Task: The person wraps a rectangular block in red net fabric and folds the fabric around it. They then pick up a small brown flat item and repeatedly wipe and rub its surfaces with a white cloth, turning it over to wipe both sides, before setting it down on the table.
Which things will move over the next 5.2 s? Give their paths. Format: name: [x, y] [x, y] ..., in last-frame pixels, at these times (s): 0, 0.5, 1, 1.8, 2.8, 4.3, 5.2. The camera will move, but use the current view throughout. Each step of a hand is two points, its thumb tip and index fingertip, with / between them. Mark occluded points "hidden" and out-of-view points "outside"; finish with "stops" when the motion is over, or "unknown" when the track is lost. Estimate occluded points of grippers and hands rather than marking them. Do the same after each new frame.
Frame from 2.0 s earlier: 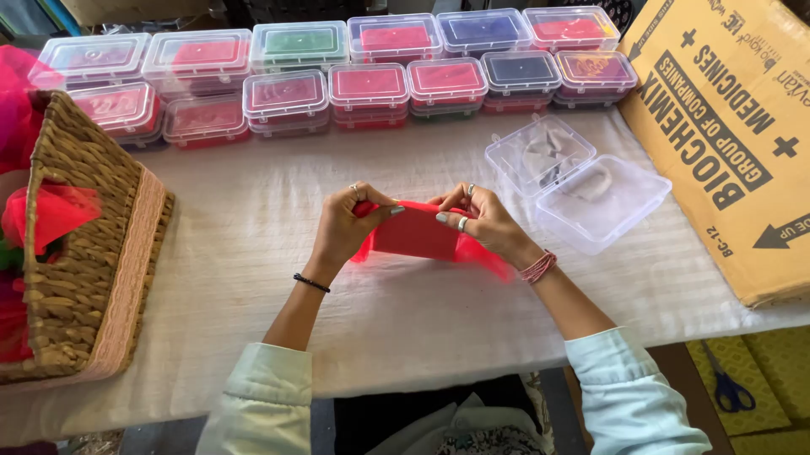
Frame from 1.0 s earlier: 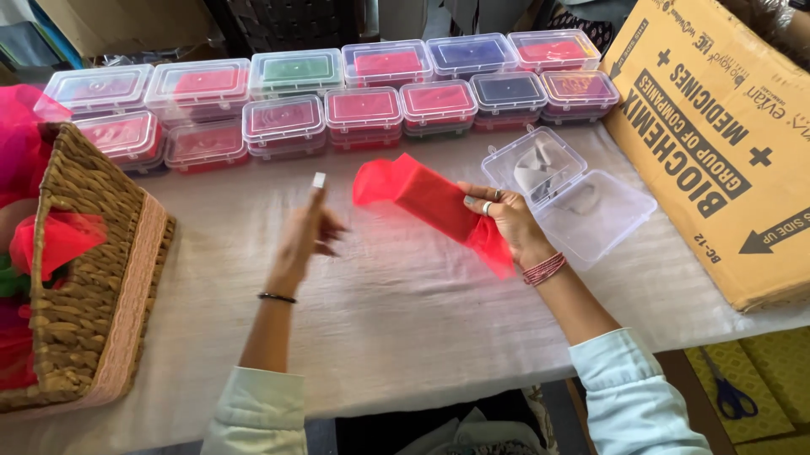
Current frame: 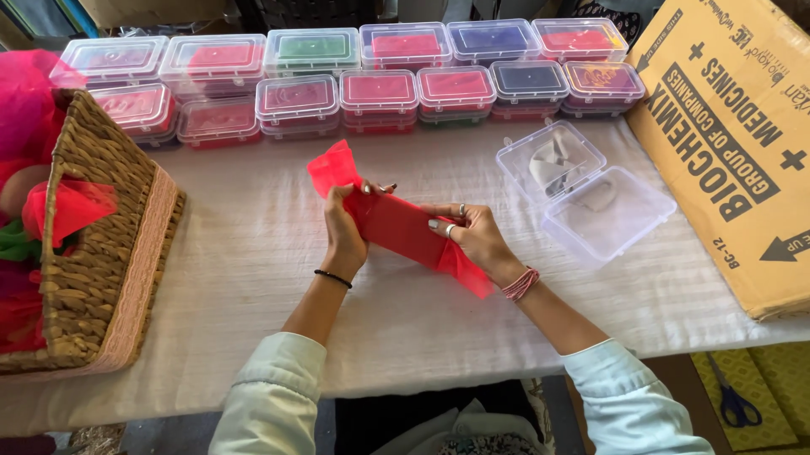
block wrapped in red net fabric: [402, 227] [413, 236] [432, 242] [425, 239] [417, 241] [411, 259] [417, 262]
left hand: [351, 186]/[364, 193] [397, 212]/[393, 198] [418, 236]/[427, 218] [418, 249]/[421, 181] [408, 236]/[415, 221] [420, 263]/[402, 231] [435, 255]/[421, 220]
right hand: [433, 226]/[421, 208] [425, 229]/[418, 212] [444, 240]/[434, 189] [447, 233]/[429, 220] [436, 244]/[430, 236] [433, 257]/[430, 201] [438, 244]/[431, 202]

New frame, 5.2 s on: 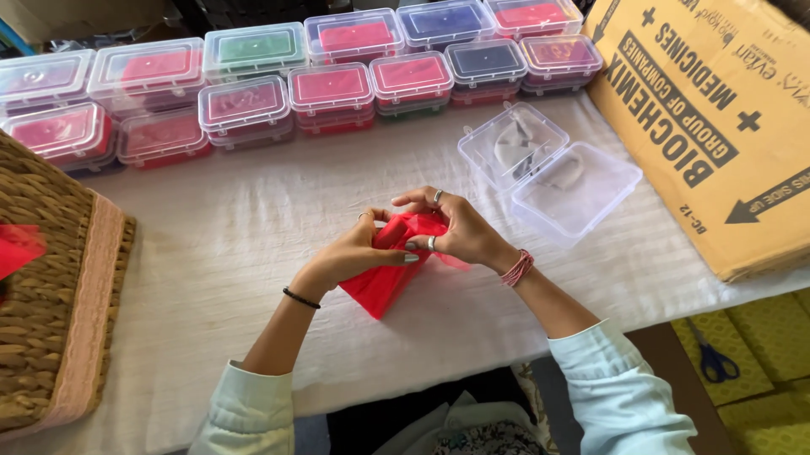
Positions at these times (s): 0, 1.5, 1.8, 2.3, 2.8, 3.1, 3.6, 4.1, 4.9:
block wrapped in red net fabric: [390, 267] [390, 244] [395, 251] [396, 249] [401, 253] [402, 252] [405, 256] [404, 257] [375, 241]
left hand: [408, 257]/[391, 221] [390, 219]/[387, 194] [401, 227]/[400, 198] [400, 224]/[396, 197] [409, 228]/[398, 189] [411, 228]/[405, 196] [414, 231]/[400, 199] [415, 234]/[409, 191] [368, 221]/[354, 185]
right hand: [410, 247]/[397, 203] [407, 214]/[403, 209] [423, 194]/[420, 192] [438, 189]/[434, 180] [409, 202]/[412, 192] [408, 193]/[427, 180] [434, 192]/[411, 170] [416, 197]/[421, 182] [406, 255]/[381, 248]

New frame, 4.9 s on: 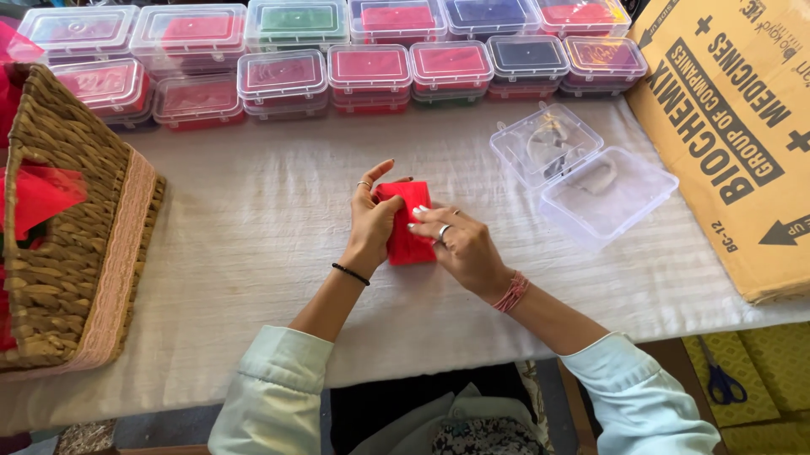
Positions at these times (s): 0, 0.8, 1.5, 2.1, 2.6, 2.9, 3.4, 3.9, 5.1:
block wrapped in red net fabric: [406, 221] [399, 213] [425, 188] [428, 191] [423, 182] [415, 143] [411, 139] [456, 114] [414, 174]
clear plastic hinged box: [586, 178] [586, 178] [586, 178] [586, 178] [586, 178] [586, 178] [586, 178] [586, 178] [411, 162]
left hand: [400, 202]/[389, 164] [374, 187]/[390, 167] [405, 189]/[392, 158] [412, 222]/[399, 158] [409, 215]/[391, 156] [403, 176]/[380, 120] [401, 168]/[377, 123] [429, 149]/[374, 87] [358, 158]/[366, 145]
right hand: [437, 238]/[414, 228] [420, 258]/[401, 226] [461, 184]/[456, 167] [461, 186]/[460, 159] [453, 177]/[452, 157] [441, 136]/[443, 120] [434, 132]/[435, 127] [476, 112]/[474, 99] [434, 156]/[434, 139]

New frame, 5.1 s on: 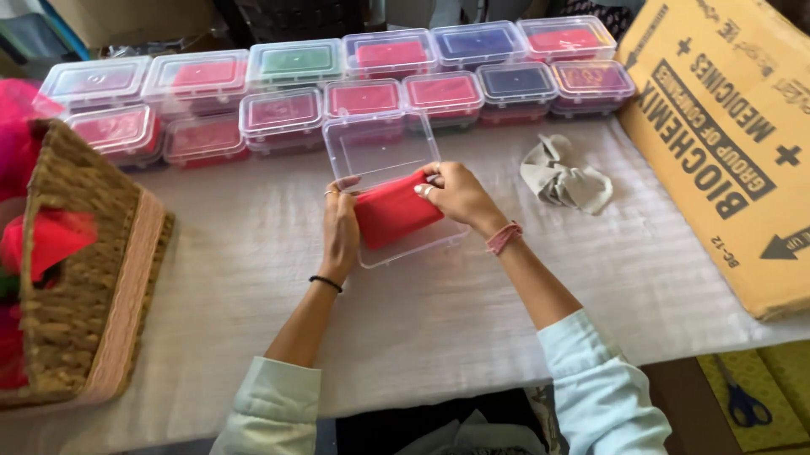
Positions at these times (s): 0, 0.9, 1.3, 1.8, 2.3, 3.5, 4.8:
block wrapped in red net fabric: [396, 210] [401, 230] [401, 230] [401, 230] [401, 230] [385, 204] [370, 175]
clear plastic hinged box: [396, 196] [395, 199] [401, 195] [412, 227] [418, 225] [388, 208] [371, 177]
left hand: [346, 195]/[354, 181] [365, 205]/[354, 177] [312, 177]/[349, 161] [396, 225]/[388, 191] [412, 274]/[412, 197] [400, 240]/[398, 182] [370, 214]/[386, 190]
right hand: [419, 189]/[419, 173] [423, 175]/[439, 148] [495, 132]/[450, 148] [421, 208]/[446, 206] [428, 198]/[447, 203] [412, 239]/[405, 200] [400, 235]/[416, 167]

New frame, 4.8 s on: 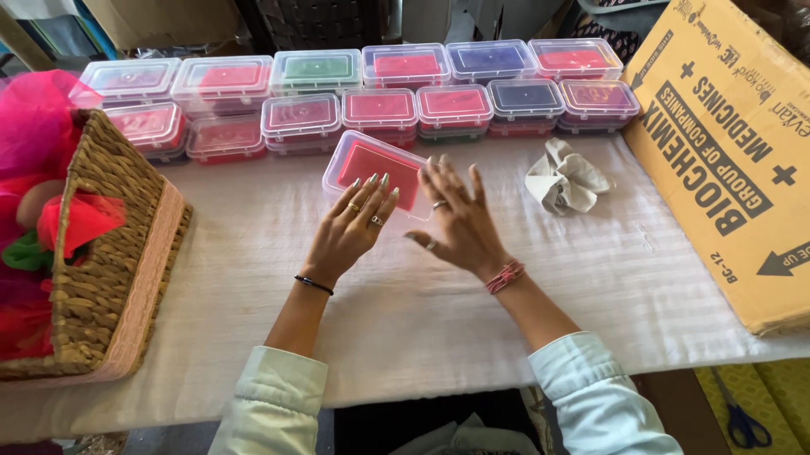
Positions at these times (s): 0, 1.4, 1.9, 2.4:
block wrapped in red net fabric: [380, 173] [183, 54] [138, 54] [128, 53]
clear plastic hinged box: [380, 174] [172, 56] [129, 56] [121, 55]
left hand: [378, 212]/[395, 189] [200, 109]/[177, 43] [173, 82]/[152, 61] [158, 83]/[132, 54]
right hand: [407, 232]/[425, 168] [447, 234]/[444, 211] stops

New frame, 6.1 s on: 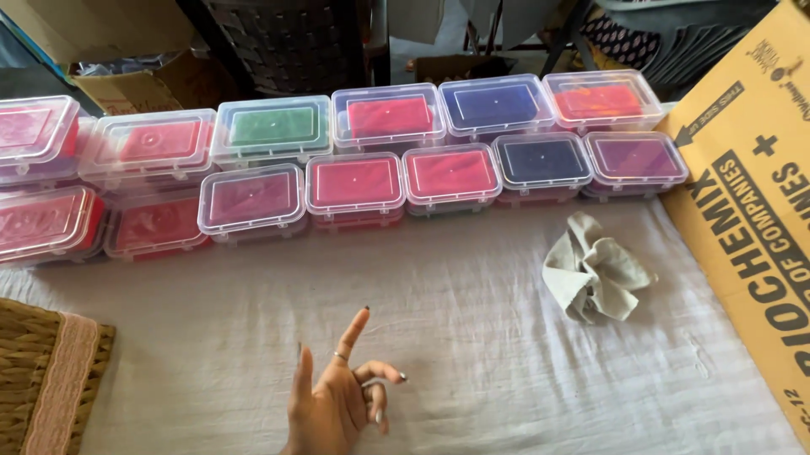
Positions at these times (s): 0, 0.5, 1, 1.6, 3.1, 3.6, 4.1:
white cloth: [595, 272] [595, 272] [595, 272] [595, 272] [422, 347] [389, 356] [376, 374]
flat brown card with cutouts: hidden hidden hidden [424, 376] [291, 362] stops
small brown cardboard block: hidden hidden hidden [430, 398] [396, 388] [377, 351] [379, 338]
left hand: [305, 349]/[370, 311] [317, 369]/[378, 329] [372, 376]/[367, 310] [425, 423]/[412, 335] [360, 352]/[411, 332] [359, 343]/[404, 327] [348, 353]/[406, 332]

